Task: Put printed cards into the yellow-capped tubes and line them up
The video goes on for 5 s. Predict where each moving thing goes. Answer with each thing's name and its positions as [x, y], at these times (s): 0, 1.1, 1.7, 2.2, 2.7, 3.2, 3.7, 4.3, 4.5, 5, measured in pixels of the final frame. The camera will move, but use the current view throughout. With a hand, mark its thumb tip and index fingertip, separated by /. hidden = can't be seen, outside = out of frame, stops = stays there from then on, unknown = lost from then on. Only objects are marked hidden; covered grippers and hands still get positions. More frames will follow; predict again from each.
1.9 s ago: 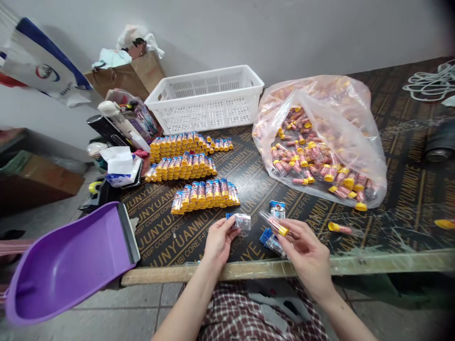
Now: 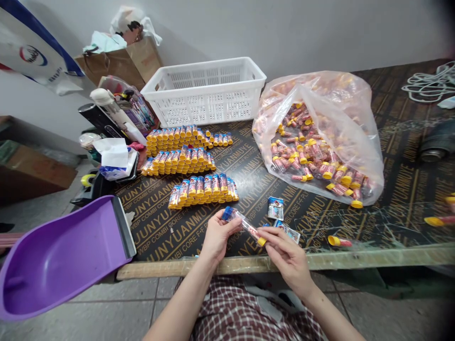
yellow-capped tube: [253, 233] [258, 247] [243, 229] [219, 174] hidden hidden hidden hidden hidden hidden
blue printed sleeve: [235, 217] [254, 238] [240, 222] [219, 171] hidden hidden hidden hidden hidden hidden
yellow-capped tube: [340, 242] [340, 242] [340, 242] [340, 242] [340, 242] [340, 230] [292, 217] [265, 224] [255, 229] [253, 236]
blue printed sleeve: hidden hidden hidden hidden [274, 240] [272, 239] [259, 226] [239, 215] [239, 215] [248, 225]
left hand: [242, 217]/[236, 211] [263, 238]/[262, 243] [244, 216]/[242, 221] [228, 174]/[219, 169] [268, 234]/[258, 233] [261, 230]/[261, 235] [256, 224]/[247, 218] [232, 205]/[232, 212] [229, 205]/[231, 212] [255, 226]/[251, 219]
right hand: [267, 246]/[256, 236] [266, 261]/[259, 223] [250, 245]/[255, 206] [239, 185]/[237, 176] [315, 214]/[313, 205] [332, 231]/[322, 219] [298, 227]/[298, 220] [275, 240]/[272, 230] [268, 243]/[263, 233] [262, 242]/[262, 214]

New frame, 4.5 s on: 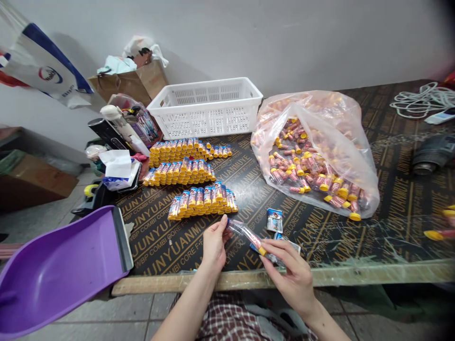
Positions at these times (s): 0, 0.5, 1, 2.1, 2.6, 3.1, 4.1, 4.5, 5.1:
yellow-capped tube: [253, 242] [251, 248] [256, 256] [203, 186] hidden hidden hidden hidden hidden
blue printed sleeve: [237, 227] [247, 237] [253, 247] [204, 183] hidden hidden hidden hidden hidden
yellow-capped tube: hidden hidden hidden hidden [290, 186] [302, 202] [270, 233] [261, 237] [254, 253]
blue printed sleeve: hidden hidden hidden hidden [267, 247] [266, 248] [241, 225] [240, 226] [252, 242]
left hand: [228, 216]/[230, 224] [254, 238]/[249, 231] [260, 246]/[259, 246] [216, 183]/[205, 181] [245, 224]/[237, 225] [256, 244]/[255, 249] [239, 220]/[236, 226] [235, 219]/[234, 227] [260, 244]/[256, 238]
right hand: [267, 256]/[261, 246] [261, 255]/[260, 226] [263, 269]/[253, 231] [244, 192]/[242, 186] [278, 191]/[280, 183] [298, 202]/[297, 199] [281, 247]/[278, 237] [274, 252]/[269, 241] [262, 259]/[260, 225]

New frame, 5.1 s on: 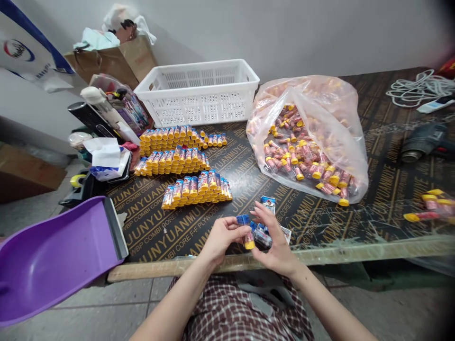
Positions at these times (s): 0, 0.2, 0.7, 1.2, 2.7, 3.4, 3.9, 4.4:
yellow-capped tube: [247, 238] [251, 239] [250, 240] [232, 223] hidden hidden hidden hidden
blue printed sleeve: [245, 227] [248, 231] [248, 231] [229, 215] hidden hidden hidden hidden
yellow-capped tube: hidden hidden hidden hidden [326, 186] [291, 206] [253, 214] [242, 224]
blue printed sleeve: hidden hidden hidden hidden [261, 236] [239, 214] [228, 211] [227, 213]
left hand: [253, 229]/[249, 224] [257, 235]/[253, 230] [257, 235]/[253, 230] [234, 215]/[232, 211] [250, 232]/[250, 236] [240, 216]/[234, 213] [223, 206]/[223, 211] [230, 210]/[226, 209]
right hand: [255, 244]/[253, 212] [257, 250]/[248, 215] [257, 252]/[249, 217] [241, 235]/[237, 200] [325, 190]/[324, 186] [290, 208]/[290, 201] [261, 228]/[256, 218] [255, 234]/[245, 228]

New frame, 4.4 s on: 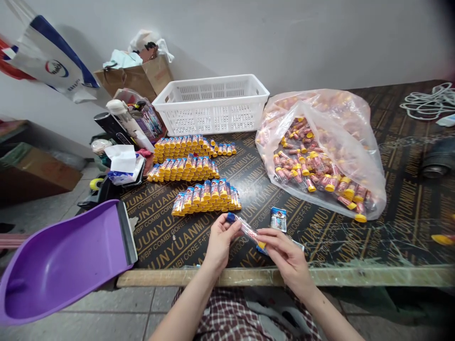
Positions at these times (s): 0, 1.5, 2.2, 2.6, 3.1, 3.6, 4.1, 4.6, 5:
yellow-capped tube: [253, 236] [254, 246] hidden hidden hidden hidden hidden hidden hidden
blue printed sleeve: [237, 223] [251, 237] hidden hidden hidden hidden hidden hidden hidden
yellow-capped tube: hidden hidden hidden [300, 174] [311, 204] [277, 227] [261, 233] [252, 242] [256, 248]
blue printed sleeve: hidden hidden hidden [272, 250] [275, 250] [247, 227] [238, 225] [236, 224] [252, 238]
left hand: [241, 220]/[237, 218] [256, 236]/[256, 237] [207, 184]/[202, 188] [268, 250]/[258, 249] [263, 245]/[261, 249] [247, 226]/[241, 223] [231, 216]/[230, 222] [243, 224]/[235, 217] [259, 237]/[260, 238]
right hand: [267, 247]/[257, 239] [257, 256]/[252, 218] [254, 195]/[259, 180] [297, 182]/[296, 169] [301, 207]/[303, 197] [284, 237]/[280, 226] [271, 248]/[265, 235] [265, 250]/[255, 238] [263, 257]/[259, 221]

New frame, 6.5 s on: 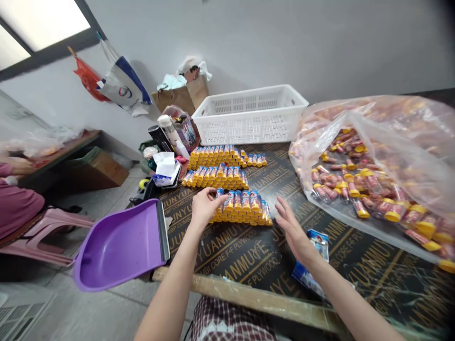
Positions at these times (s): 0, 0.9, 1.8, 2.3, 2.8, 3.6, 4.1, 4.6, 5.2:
blue printed sleeve: hidden hidden hidden hidden hidden hidden hidden [315, 283] [289, 252]
stack of sleeved tubes: [238, 208] [237, 209] [200, 200] stops
heap of yellow-capped tubes: [366, 188] [366, 188] [366, 188] [366, 188] [380, 183] [372, 201] [367, 212] [373, 207] [373, 207]
left hand: [226, 196]/[217, 191] [219, 226]/[209, 199] [190, 212]/[184, 190] unknown
right hand: [276, 216]/[278, 198] [262, 226]/[268, 196] [220, 212]/[224, 190] [249, 205]/[262, 179] [311, 172]/[316, 167] unknown

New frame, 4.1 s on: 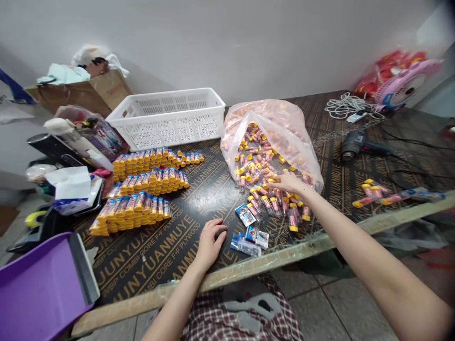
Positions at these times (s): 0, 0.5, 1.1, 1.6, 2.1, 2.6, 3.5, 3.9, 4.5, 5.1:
yellow-capped tube: hidden hidden [254, 203] [232, 230] [216, 240] [214, 246] [222, 249] [222, 249] [205, 224] [211, 222]
blue printed sleeve: hidden [247, 245] [222, 230] [209, 229] [197, 230] [206, 233] [218, 243] [218, 243] [203, 219] [210, 217]
yellow-capped tube: hidden hidden hidden hidden hidden hidden hidden hidden [255, 203] [260, 218]
left hand: [224, 232]/[228, 230] [239, 240]/[235, 245] [218, 227]/[216, 228] [199, 222]/[200, 229] [207, 225]/[206, 223] [217, 236]/[215, 232] [219, 237]/[223, 240] [219, 237]/[222, 241] [210, 214]/[202, 210] [238, 240]/[237, 244]
right hand: [267, 184]/[272, 181] [253, 206]/[244, 197] [254, 209]/[243, 192] [241, 242]/[232, 233] [232, 250]/[220, 243] [227, 248]/[221, 230] [230, 259]/[215, 227] [230, 259]/[215, 227] [255, 207]/[251, 197] [256, 222]/[254, 216]

